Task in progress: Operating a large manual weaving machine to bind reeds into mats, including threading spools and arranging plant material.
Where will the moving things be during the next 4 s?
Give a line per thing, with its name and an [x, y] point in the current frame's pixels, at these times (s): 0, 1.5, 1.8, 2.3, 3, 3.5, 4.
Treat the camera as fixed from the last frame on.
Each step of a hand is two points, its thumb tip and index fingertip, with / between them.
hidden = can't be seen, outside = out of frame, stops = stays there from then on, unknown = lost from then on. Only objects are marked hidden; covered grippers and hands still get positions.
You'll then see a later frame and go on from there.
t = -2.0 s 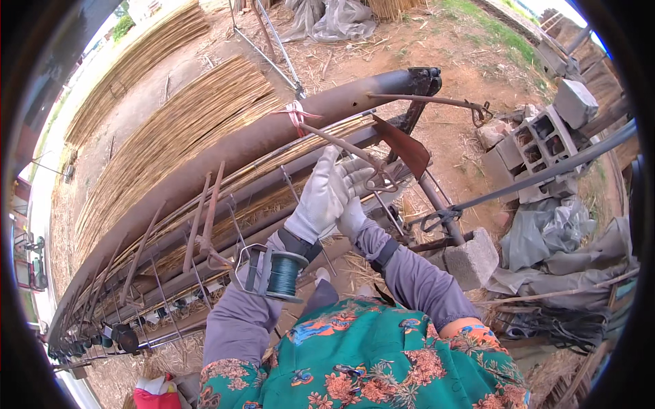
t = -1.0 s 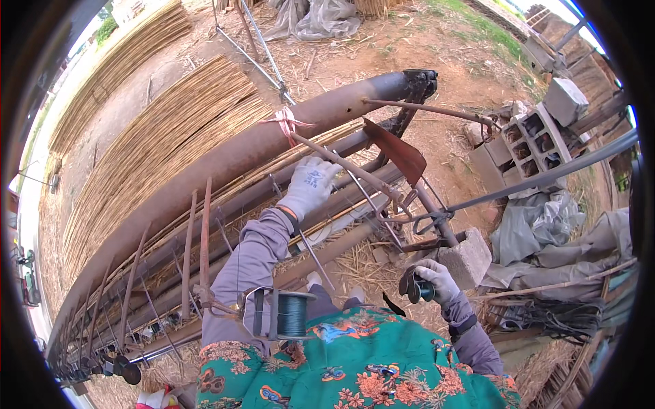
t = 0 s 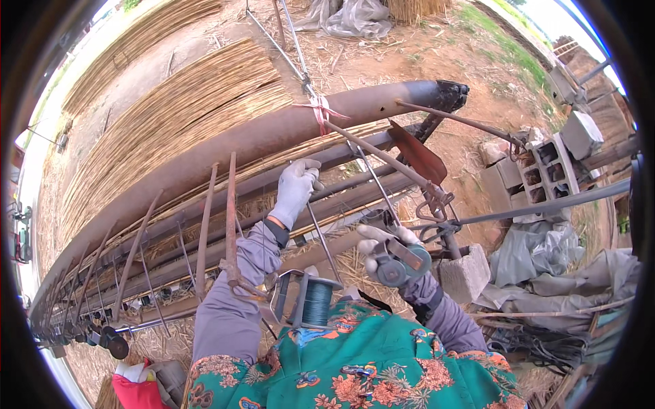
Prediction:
green twine spool in metal bracket: [411, 260] [412, 225] stops
green twine spool in metal bracket: [310, 302] [290, 278] [319, 190] [354, 352] [360, 373] [320, 289] [301, 238]
green twine spool in metal bracket: hidden [324, 301] [328, 309] [337, 349] [341, 369] [308, 284] [277, 236]
left hand: [315, 169]/[317, 164] [323, 285]/[330, 283] [317, 279]/[333, 288] [354, 326]/[365, 328] [341, 343]/[350, 321] [285, 224]/[307, 240] [240, 217]/[250, 208]
right hand: [406, 226]/[364, 230] [279, 307]/[257, 229] [328, 213]/[314, 163] [347, 357]/[353, 343] [350, 363]/[344, 353] [322, 272]/[316, 270] [279, 220]/[264, 215]

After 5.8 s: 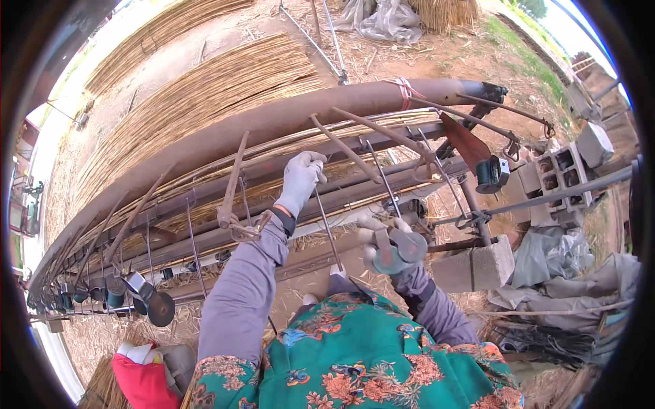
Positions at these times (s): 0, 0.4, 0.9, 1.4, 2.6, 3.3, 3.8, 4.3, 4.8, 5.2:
green twine spool in metal bracket: [408, 247] [457, 306] [459, 235] [409, 205] stops
green twine spool in metal bracket: [385, 257] [433, 325] hidden hidden hidden hidden hidden hidden hidden hidden
green twine spool in metal bracket: [154, 302] [154, 302] [154, 302] [154, 302] [270, 397] [281, 380] [268, 319] [261, 265] [305, 321] [245, 266]
green twine spool in metal bracket: hidden hidden hidden hidden [271, 383] [276, 366] [263, 310] [255, 259] [297, 317] [240, 258]
left hand: [319, 162]/[324, 162] [400, 243]/[419, 243] [291, 218]/[286, 197] [262, 239]/[268, 240] [283, 379]/[305, 365] [232, 280]/[227, 267] [173, 191]/[195, 179] [202, 182]/[207, 172] [225, 173]/[227, 172] [205, 206]/[223, 210]
right hand: [404, 213]/[367, 214] [435, 299]/[431, 285] [438, 200]/[437, 166] [236, 327]/[186, 259] [286, 375]/[282, 363] [280, 352]/[281, 350] [209, 202]/[210, 194] [269, 244]/[261, 245] [301, 299]/[304, 300] [253, 247]/[254, 245]

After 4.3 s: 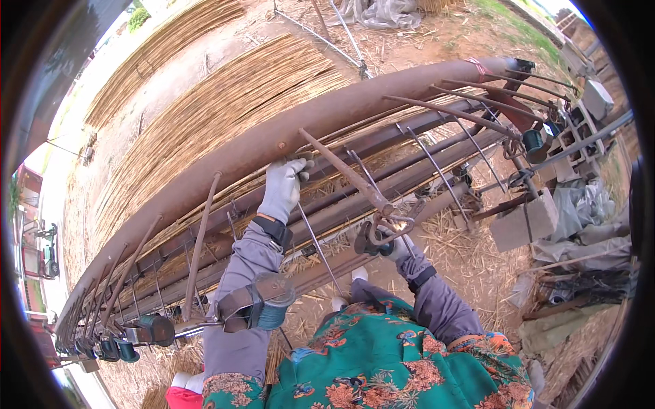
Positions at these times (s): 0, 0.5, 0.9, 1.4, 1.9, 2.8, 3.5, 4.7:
green twine spool in metal bracket: [380, 241] [430, 288] [360, 247] [359, 225] [397, 351] [477, 288] [367, 242] [367, 242]
green twine spool in metal bracket: [365, 239] [418, 287] [349, 241] [338, 229] [400, 374] [359, 255] hidden hidden
green twine spool in metal bracket: [261, 304] [261, 304] [261, 304] [261, 304] [261, 304] [261, 304] [260, 300] outside
left hand: [299, 163]/[302, 153] [323, 152]/[321, 152] [349, 174]/[366, 177] [295, 191]/[304, 185] [349, 251]/[375, 246] [338, 271]/[346, 251] [311, 272]/[321, 268] [351, 407]/[375, 375]
right hand: [381, 219]/[368, 224] [421, 267]/[420, 269] [367, 224]/[362, 224] [356, 196]/[331, 200] [394, 355]/[370, 311] [435, 233]/[406, 160] [246, 313]/[239, 258] outside/[335, 398]

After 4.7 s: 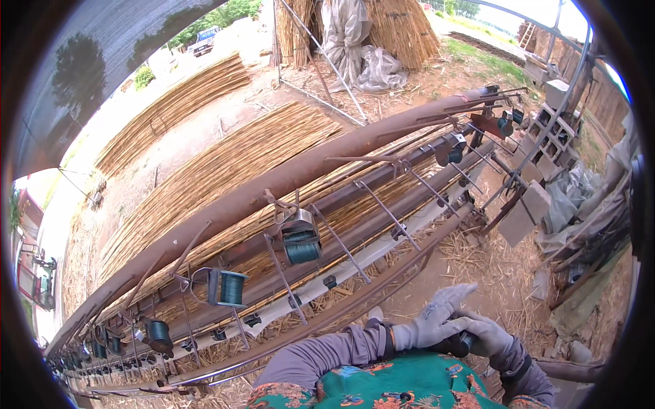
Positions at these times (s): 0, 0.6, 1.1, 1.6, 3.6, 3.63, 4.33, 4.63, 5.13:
green twine spool in metal bracket: [461, 343] [467, 326] [347, 190] [388, 253] [464, 286] [469, 280] [396, 197] [310, 241] [310, 241]
green twine spool in metal bracket: [443, 345] [450, 324] hidden hidden [427, 309] [416, 305] hidden hidden hidden
green twine spool in metal bracket: [300, 240] [300, 240] [300, 240] [300, 240] [300, 240] [300, 240] [300, 240] [300, 240] [248, 247]
left hand: [467, 323]/[473, 286] [394, 265]/[389, 259] [335, 187]/[341, 178] [324, 188]/[325, 185] [393, 250]/[408, 249] [402, 262]/[415, 256] [257, 256]/[247, 253] [279, 275]/[284, 274] [286, 326]/[301, 338]
right hand: [456, 343]/[448, 327] [456, 308]/[449, 311] [360, 191]/[351, 194] [394, 234]/[387, 238] [438, 281]/[429, 272] [439, 275]/[429, 268] [397, 187]/[389, 139] [275, 318]/[243, 256] [224, 265]/[202, 235]

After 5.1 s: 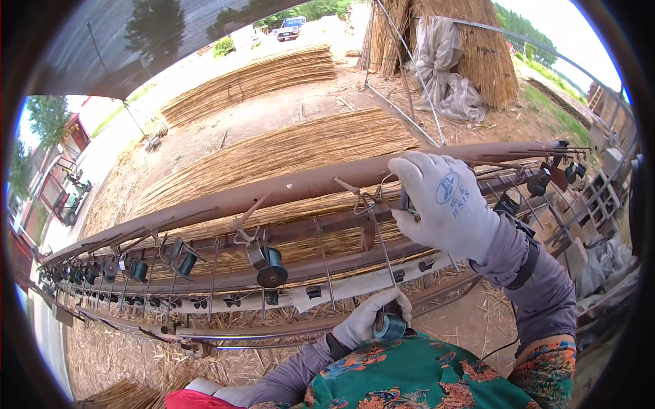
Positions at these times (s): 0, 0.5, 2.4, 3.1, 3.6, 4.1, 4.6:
green twine spool in metal bracket: [407, 199] [433, 327] [358, 252] [411, 345] [350, 275] [368, 275] [417, 301]
green twine spool in metal bracket: [389, 324] [408, 342] [337, 245] [402, 338] [377, 308] [348, 272] [362, 301]
left hand: [393, 289]/[403, 304] [413, 309]/[430, 307] [321, 219]/[328, 217] [341, 205]/[344, 202] [356, 213]/[370, 218] [329, 228]/[337, 227] [370, 278]/[388, 282]
right hand: [405, 201]/[405, 167] [422, 331]/[423, 313] [358, 232]/[344, 230] [410, 325]/[407, 323] [365, 257]/[356, 257] [366, 249]/[345, 247] [391, 281]/[380, 266]

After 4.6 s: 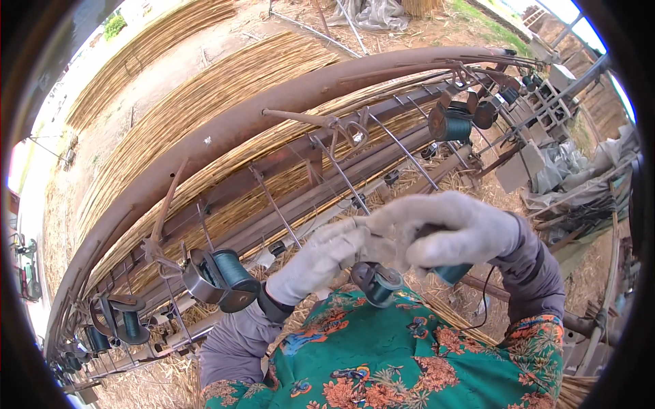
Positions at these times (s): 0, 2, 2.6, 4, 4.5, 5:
green twine spool in metal bracket: [448, 264] [350, 182] stops
green twine spool in metal bracket: [225, 280] [225, 280] [225, 280] [228, 285] [295, 321] [329, 398]
green twine spool in metal bracket: hidden hidden hidden [259, 303] [283, 322] [310, 387]
left hand: [355, 232]/[374, 228] [285, 291]/[283, 290] [266, 282]/[269, 271] [249, 276]/[265, 276] [275, 291]/[293, 288] [337, 380]/[355, 370]
right hand: [412, 250]/[377, 223] [419, 188]/[424, 180] [376, 202]/[359, 218] [236, 261]/[240, 229] [295, 290]/[293, 279] [334, 385]/[332, 374]

